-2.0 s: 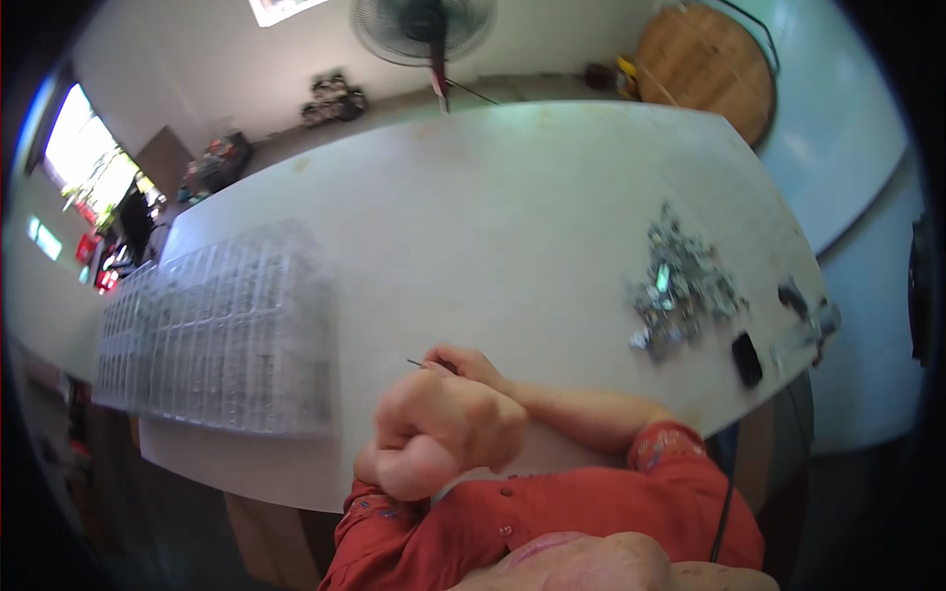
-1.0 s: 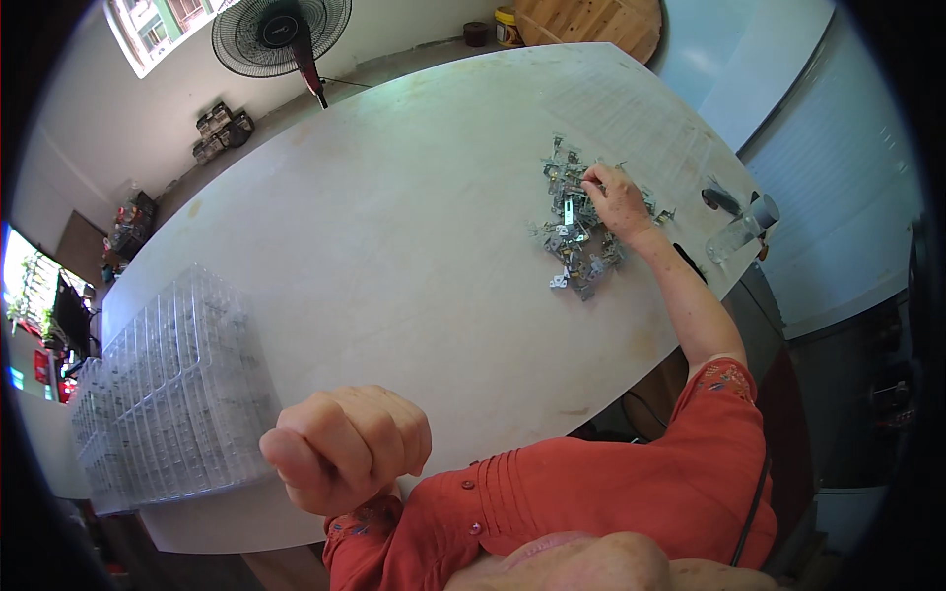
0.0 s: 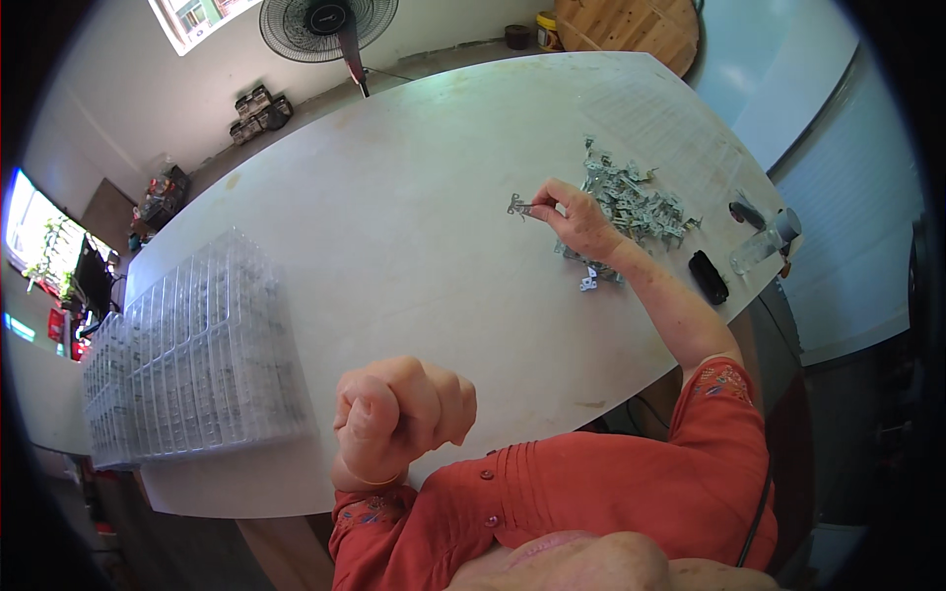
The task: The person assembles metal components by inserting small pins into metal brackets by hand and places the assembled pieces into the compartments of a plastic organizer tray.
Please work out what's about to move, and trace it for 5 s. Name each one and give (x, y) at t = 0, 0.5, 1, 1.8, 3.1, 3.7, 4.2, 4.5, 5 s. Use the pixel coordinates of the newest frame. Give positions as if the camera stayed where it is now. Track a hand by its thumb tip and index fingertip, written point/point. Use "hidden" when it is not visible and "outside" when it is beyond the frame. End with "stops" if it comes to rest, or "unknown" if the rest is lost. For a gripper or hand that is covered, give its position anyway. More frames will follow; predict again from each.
thin metal pin tool: (531, 205) (488, 221) (442, 262) (451, 262) stops
bent metal bracket: (523, 211) (490, 244) (435, 274) (429, 279) (422, 274) (419, 274) (420, 274) (430, 278) (450, 294)
left hand: (338, 388)/(413, 440) (405, 256)/(438, 300) (447, 286)/(432, 284) (430, 293)/(417, 286) (408, 281)/(418, 292) (406, 282)/(413, 295) (405, 283)/(413, 294) (413, 287)/(419, 297) (436, 297)/(432, 305)
right hand: (535, 212)/(542, 205) (490, 230)/(494, 231) (448, 270)/(449, 271) (456, 272)/(455, 278) (455, 280)/(456, 286) (454, 282)/(454, 286) unknown

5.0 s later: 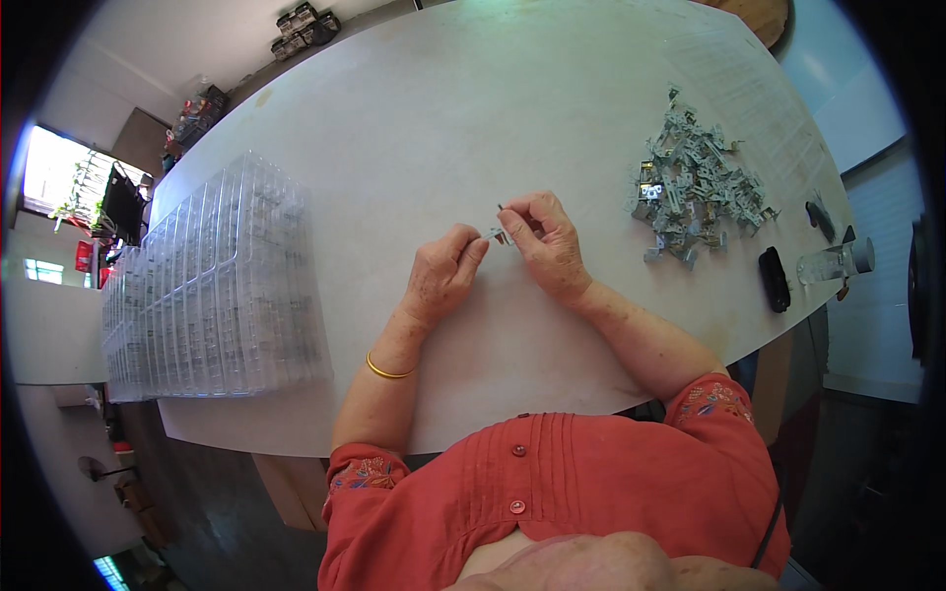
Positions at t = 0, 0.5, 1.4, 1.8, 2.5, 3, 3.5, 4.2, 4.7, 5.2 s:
thin metal pin tool: (501, 208) (495, 204) (496, 208) (514, 199) (517, 193) (491, 218) (486, 222) (497, 214) (513, 197) (490, 217)
bent metal bracket: (497, 236) (466, 206) (487, 225) (482, 219) (480, 212) (462, 218) (466, 219) (484, 234) (477, 226) (465, 220)
left hand: (479, 238)/(475, 245) (441, 213)/(456, 229) (466, 229)/(470, 243) (460, 222)/(468, 239) (460, 222)/(471, 194) (451, 220)/(470, 222) (459, 222)/(467, 223) (479, 236)/(476, 231) (473, 232)/(472, 233) (454, 220)/(470, 229)
right hand: (508, 216)/(507, 215) (502, 217)/(500, 214) (509, 215)/(495, 218) (516, 211)/(512, 209) (527, 199)/(517, 204) (499, 227)/(494, 228) (494, 232)/(495, 233) (499, 227)/(503, 224) (516, 210)/(513, 210) (499, 226)/(495, 224)

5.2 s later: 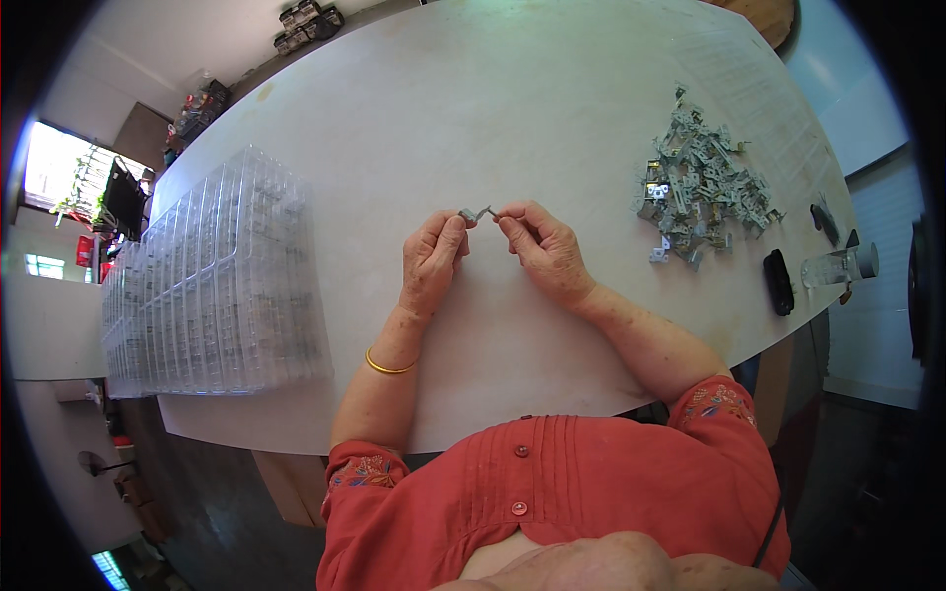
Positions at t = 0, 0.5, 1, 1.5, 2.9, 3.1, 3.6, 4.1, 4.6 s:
thin metal pin tool: (494, 214) (493, 207) (501, 204) hidden (488, 228) (495, 220) (485, 229) (506, 210) (503, 192)
bent metal bracket: (469, 217) (499, 232) (489, 235) (500, 223) (493, 209) (493, 210) (493, 209) (484, 215) (474, 215)
left hand: (457, 217)/(474, 226) (484, 236)/(483, 232) (493, 244)/(488, 236) (485, 239)/(486, 222) (481, 233)/(480, 204) (483, 235)/(481, 203) (479, 232)/(471, 207) (469, 232)/(463, 228) (472, 225)/(460, 218)
right hand: (503, 223)/(499, 221) (514, 220)/(498, 214) (510, 217)/(505, 209) (516, 205)/(508, 205) (501, 234)/(500, 227) (505, 232)/(504, 225) (501, 234)/(502, 230) (515, 221)/(518, 222) (514, 204)/(515, 211)

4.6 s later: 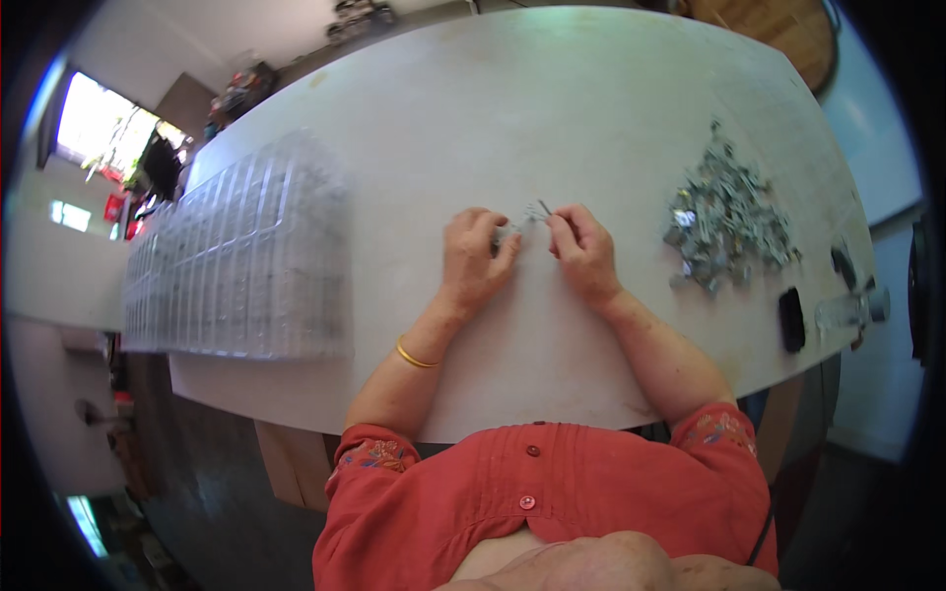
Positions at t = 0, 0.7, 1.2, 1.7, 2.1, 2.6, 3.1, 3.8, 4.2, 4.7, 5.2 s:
thin metal pin tool: (545, 208) (571, 201) (572, 201) (570, 204) (570, 206) (574, 211) (495, 277) (468, 413) stops
bent metal bracket: (516, 226) (417, 216) (175, 293) (188, 277) (197, 280) hidden hidden hidden hidden hidden hidden
left hand: (513, 236)/(503, 228) (408, 240)/(400, 231) (174, 287)/(177, 290) (185, 285)/(186, 289) (195, 289)/(195, 292) (180, 291)/(179, 294) (343, 299)/(338, 297) (640, 221)/(631, 224) (679, 252)/(667, 246) (683, 261)/(664, 260) (625, 229)/(609, 241)
right hand: (555, 222)/(555, 228) (578, 210)/(574, 216) (578, 209)/(577, 218) (577, 211)/(575, 220) (576, 214)/(574, 221) (580, 220)/(578, 227) (505, 285)/(509, 283) (491, 418)/(493, 406) (486, 420)/(484, 405) (482, 411)/(481, 399) (489, 415)/(493, 404)

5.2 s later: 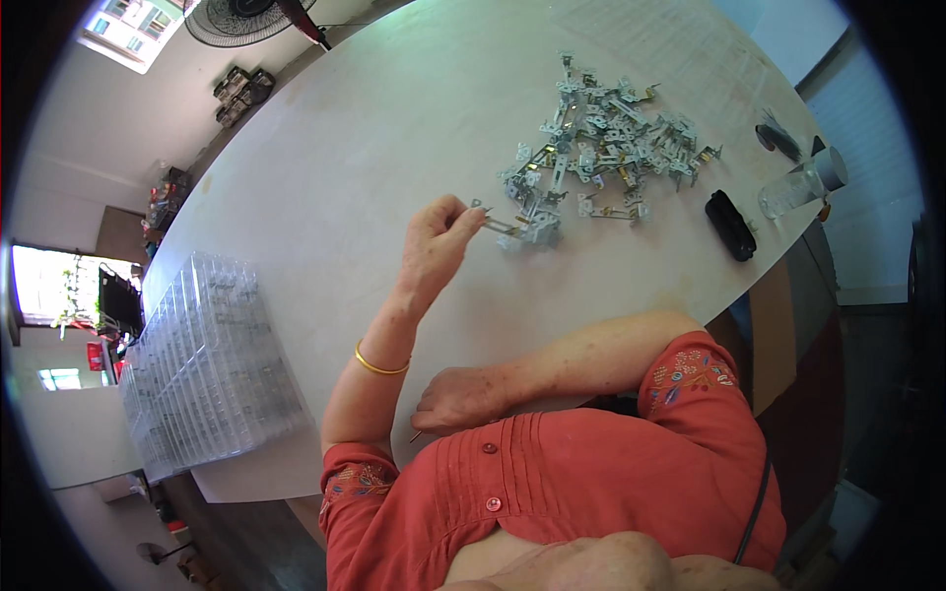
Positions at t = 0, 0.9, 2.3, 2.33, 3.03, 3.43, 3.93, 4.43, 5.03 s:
thin metal pin tool: (415, 434) (419, 431) (400, 231) (398, 230) (397, 233) (392, 252) (389, 254) (388, 253) (398, 232)
bent metal bracket: (504, 225) (413, 280) (410, 259) (408, 259) (386, 258) (382, 260) (381, 261) (392, 263) (380, 262)
left hand: (481, 213)/(471, 232) (379, 236)/(369, 258) (405, 289)/(394, 293) (405, 288)/(394, 292) (369, 271)/(393, 268) (364, 271)/(385, 269) (368, 274)/(380, 269) (380, 276)/(385, 272) (366, 274)/(383, 274)
right hand: (437, 433)/(436, 422) (441, 427)/(442, 420) (410, 239)/(408, 237) (407, 238)/(406, 237) (408, 241)/(407, 237) (405, 256)/(404, 251) (405, 259)/(404, 255) (402, 261)/(399, 250) (404, 245)/(408, 244)

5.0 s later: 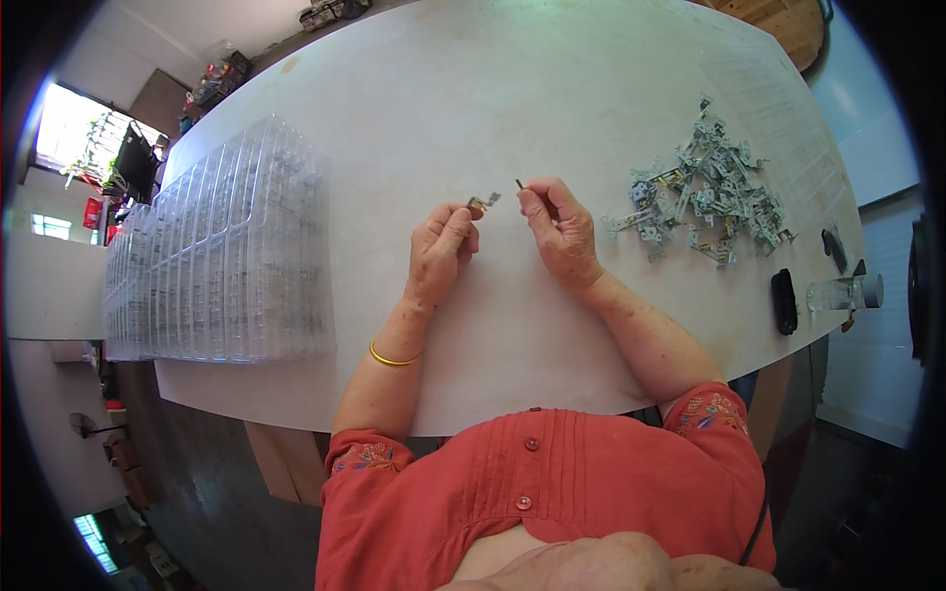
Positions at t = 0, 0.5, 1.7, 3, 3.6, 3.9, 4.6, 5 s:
thin metal pin tool: (520, 185) (500, 199) (501, 205) (513, 188) (489, 210) (489, 212) (485, 216) (509, 190)
bent metal bracket: (477, 207) (471, 205) (493, 226) (474, 206) (473, 214) (476, 212) stops
left hand: (466, 211)/(480, 220) (455, 206)/(475, 215) (477, 224)/(490, 234) (460, 209)/(477, 186) (458, 207)/(480, 218) (460, 209)/(479, 224) (485, 225)/(484, 229) (469, 214)/(483, 232)
right hand: (521, 199)/(525, 200) (510, 210)/(514, 208) (509, 207)/(504, 219) (519, 196)/(513, 200) (497, 219)/(496, 218) (498, 220)/(499, 218) (499, 223)/(500, 216) (513, 203)/(513, 202)

